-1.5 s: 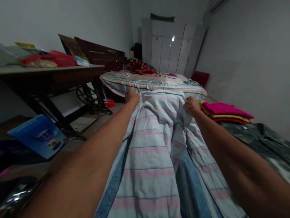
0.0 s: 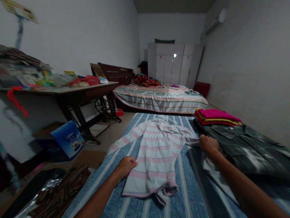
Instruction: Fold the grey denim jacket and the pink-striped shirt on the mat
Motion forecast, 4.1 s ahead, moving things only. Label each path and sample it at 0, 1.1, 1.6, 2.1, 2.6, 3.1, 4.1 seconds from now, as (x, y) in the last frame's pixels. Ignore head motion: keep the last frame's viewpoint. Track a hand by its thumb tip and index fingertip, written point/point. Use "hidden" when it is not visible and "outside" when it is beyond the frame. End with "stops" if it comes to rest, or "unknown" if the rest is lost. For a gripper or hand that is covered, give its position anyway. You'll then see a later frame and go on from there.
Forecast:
pink-striped long-sleeve shirt: (159, 147) (158, 148) (158, 149) (160, 148) (164, 148) (163, 147) (163, 152)
left hand: (139, 163)/(135, 165) (139, 163)/(136, 166) (139, 163)/(136, 166) (140, 166)/(136, 167) (141, 165)/(136, 168) (130, 163)/(127, 163) (120, 186)/(118, 187)
right hand: (203, 140)/(202, 144) (176, 150)/(177, 152) unknown

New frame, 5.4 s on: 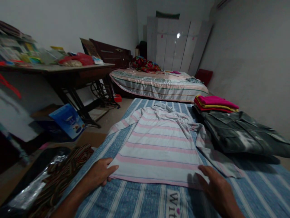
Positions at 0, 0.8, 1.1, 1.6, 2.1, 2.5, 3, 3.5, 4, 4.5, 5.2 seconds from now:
left hand: (119, 166)/(115, 171) (118, 166)/(113, 171) (117, 159)/(114, 167) (116, 154)/(112, 158) (115, 154)/(112, 160) (116, 152)/(114, 155) (120, 146)/(118, 148) (119, 148)/(117, 149) (118, 151)/(117, 152) (115, 163)/(110, 168) (112, 169)/(107, 172)
right hand: (196, 177)/(196, 172) (157, 184)/(157, 186) (159, 183)/(157, 183) (163, 179)/(156, 173) (163, 179)/(157, 174) (167, 175)/(159, 167) (167, 172)/(164, 170) (166, 175)/(162, 176) (166, 178)/(163, 182) (164, 184)/(162, 189) (161, 187)/(162, 191)

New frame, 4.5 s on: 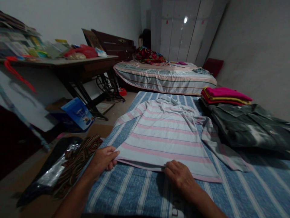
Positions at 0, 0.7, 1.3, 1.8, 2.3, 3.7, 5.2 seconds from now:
pink-striped long-sleeve shirt: (167, 128) (166, 128) (164, 129) (162, 126) (162, 120) stops
left hand: (121, 152)/(117, 156) (119, 157)/(114, 160) (119, 156)/(113, 159) (125, 126)/(125, 127) (128, 113)/(129, 114) (141, 107)/(143, 107) (137, 106)/(138, 106)
right hand: (167, 172)/(166, 177) (165, 175)/(166, 179) (163, 174)/(165, 179) (156, 155)/(155, 156) (144, 132)/(143, 128) (143, 132)/(143, 128) (142, 132)/(143, 127)

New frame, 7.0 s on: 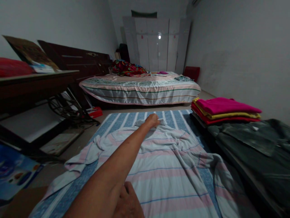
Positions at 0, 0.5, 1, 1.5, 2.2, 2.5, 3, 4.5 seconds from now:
left hand: (157, 124)/(157, 125) (159, 119)/(159, 117) (130, 125)/(132, 125) (134, 128)/(134, 129) (133, 125)/(130, 128) (129, 126)/(128, 128) (127, 125)/(126, 125) (127, 156)/(127, 148)

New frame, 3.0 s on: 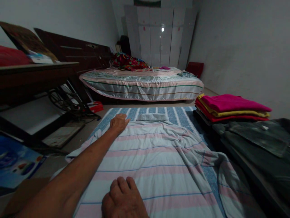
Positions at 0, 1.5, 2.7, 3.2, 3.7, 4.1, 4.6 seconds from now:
pink-striped long-sleeve shirt: (151, 159) (151, 159) (151, 159) (151, 159) (158, 167) (158, 170) (155, 180)
left hand: (128, 120)/(126, 120) (128, 151)/(128, 143) outside unknown
right hand: outside/(107, 195) outside/(105, 213) unknown

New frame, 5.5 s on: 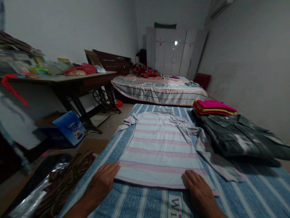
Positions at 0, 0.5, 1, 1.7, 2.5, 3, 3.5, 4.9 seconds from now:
left hand: (110, 173)/(121, 168) (121, 176)/(134, 167) (127, 172)/(136, 168) (120, 175)/(128, 172) (107, 172)/(116, 169) (101, 177)/(113, 174) (130, 170)/(136, 167) (163, 186)/(168, 164)
right hand: (193, 185)/(183, 176) (195, 186)/(185, 175) (199, 185)/(187, 175) (199, 186)/(188, 179) (203, 192)/(191, 183) (206, 193)/(195, 185) (204, 194)/(195, 184) (199, 188)/(189, 181)

